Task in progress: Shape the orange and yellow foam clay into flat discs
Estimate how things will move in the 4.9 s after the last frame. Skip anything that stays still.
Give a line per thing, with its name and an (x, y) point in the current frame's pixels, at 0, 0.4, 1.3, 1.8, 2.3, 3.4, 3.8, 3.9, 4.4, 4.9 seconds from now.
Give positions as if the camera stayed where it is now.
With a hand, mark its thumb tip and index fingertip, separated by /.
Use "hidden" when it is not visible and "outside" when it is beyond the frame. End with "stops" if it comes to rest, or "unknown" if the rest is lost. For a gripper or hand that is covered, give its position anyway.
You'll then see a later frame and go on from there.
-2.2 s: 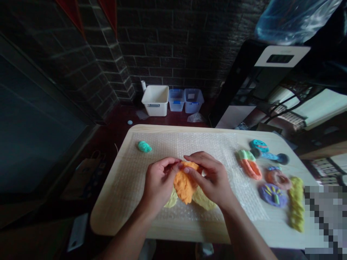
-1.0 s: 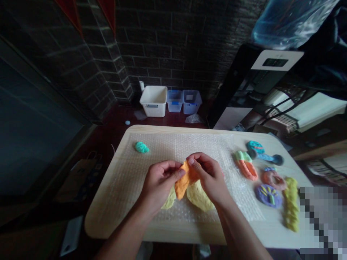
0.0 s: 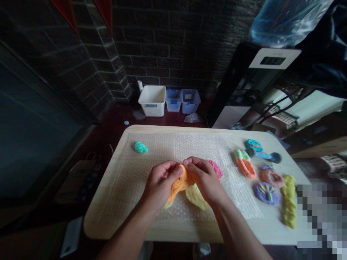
orange foam clay: (181, 181) (177, 178) (174, 180) (183, 182) (180, 179) (174, 164) (182, 173) (185, 176) (184, 224) outside
left hand: (186, 166)/(183, 168) (181, 163)/(178, 158) (172, 157)/(171, 159) (179, 163)/(180, 163) (175, 161)/(177, 161) (173, 157)/(175, 160) (180, 166)/(181, 165) (184, 169)/(184, 169) (167, 188)/(174, 202) (94, 248)/(139, 219)
right hand: (182, 161)/(183, 169) (181, 168)/(178, 164) (180, 170)/(182, 159) (181, 169)/(178, 163) (183, 168)/(184, 157) (180, 177)/(170, 166) (183, 183)/(187, 159) (186, 185)/(184, 168) (169, 256)/(173, 216) unknown

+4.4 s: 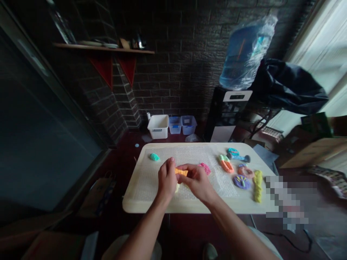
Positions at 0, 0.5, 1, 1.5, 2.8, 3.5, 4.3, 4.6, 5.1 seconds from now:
orange foam clay: (181, 172) (166, 180) (174, 167) (179, 165) (176, 164) (178, 161) (177, 164) (178, 163) (180, 163)
left hand: (174, 158)/(177, 168) (158, 161)/(164, 170) (175, 167)/(173, 160) (180, 160)/(180, 163) (175, 163)/(176, 162) (178, 163)/(176, 161) (176, 163)/(175, 162) (178, 163)/(176, 162) (180, 163)/(180, 163)
right hand: (176, 176)/(177, 171) (170, 182)/(167, 177) (171, 170)/(168, 168) (181, 164)/(180, 164) (176, 170)/(178, 165) (177, 165)/(176, 158) (177, 166)/(178, 165) (182, 160)/(179, 161) (182, 164)/(181, 156)

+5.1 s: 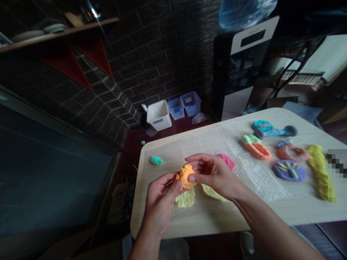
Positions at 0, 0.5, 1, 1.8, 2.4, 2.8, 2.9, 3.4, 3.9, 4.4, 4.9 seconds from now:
orange foam clay: (185, 177) (182, 173) (183, 173) (170, 169) (182, 170) (183, 178) (184, 175) (185, 171) (185, 171) (171, 168) (177, 172)
left hand: (183, 178)/(185, 174) (179, 175)/(176, 173) (183, 175)/(181, 169) (173, 168)/(175, 165) (179, 171)/(175, 163) (178, 173)/(179, 171) (179, 173)/(179, 170) (179, 176)/(177, 169) (181, 174)/(180, 169) (173, 170)/(173, 169) (169, 170)/(175, 170)
right hand: (187, 180)/(184, 163) (175, 188)/(175, 171) (186, 178)/(186, 183) (177, 178)/(172, 163) (182, 175)/(180, 172) (184, 174)/(183, 168) (184, 168)/(186, 162) (180, 181)/(178, 173) (182, 174)/(183, 170) (179, 178)/(171, 164) (180, 180)/(174, 167)

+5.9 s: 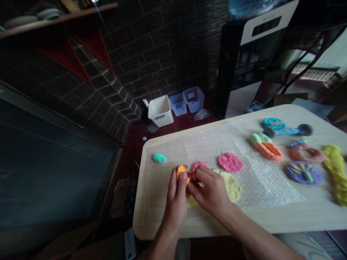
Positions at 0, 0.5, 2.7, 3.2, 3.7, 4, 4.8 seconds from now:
orange foam clay: (182, 173) (179, 171) hidden hidden hidden hidden (197, 229)
left hand: (185, 172)/(184, 167) (184, 173)/(184, 165) (155, 178)/(182, 168) unknown
right hand: (189, 179)/(189, 183) (192, 182)/(186, 167) (149, 203)/(157, 183) (134, 221)/(159, 216) (154, 225)/(153, 196) (167, 214)/(168, 201) outside/(158, 204)

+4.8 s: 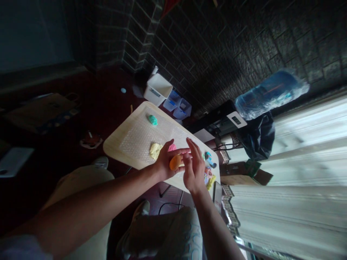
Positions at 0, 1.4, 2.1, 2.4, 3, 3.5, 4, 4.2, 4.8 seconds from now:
orange foam clay: (176, 162) hidden hidden (175, 172) (187, 178) hidden hidden hidden hidden
left hand: (174, 140)/(190, 148) (181, 155)/(189, 159) (184, 152)/(187, 166) (181, 161)/(180, 171) (193, 176)/(193, 172) (180, 158)/(190, 164) (180, 150)/(193, 158) (170, 145)/(182, 157) (155, 142)/(168, 152)
right hand: (184, 154)/(184, 140) (169, 163)/(165, 163) (184, 173)/(181, 168) (179, 175)/(176, 165) (192, 167)/(179, 163) (179, 173)/(178, 158) (175, 161)/(169, 155) (161, 157)/(160, 169) (151, 150)/(152, 165)

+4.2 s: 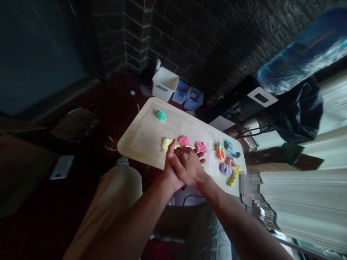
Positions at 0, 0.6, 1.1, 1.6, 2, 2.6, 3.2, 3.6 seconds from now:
left hand: (178, 139)/(193, 150) (162, 137)/(177, 146) (182, 139)/(199, 148) (185, 149)/(204, 158) (188, 158)/(207, 165) (187, 141)/(196, 162) (190, 150)/(189, 160) (190, 147)/(187, 157)
right hand: (169, 153)/(172, 165) (158, 146)/(162, 162) (176, 158)/(174, 155) (181, 164)/(182, 170) (181, 170)/(181, 174) (194, 164)/(186, 153) (193, 151)/(186, 167) (189, 154)/(186, 168)

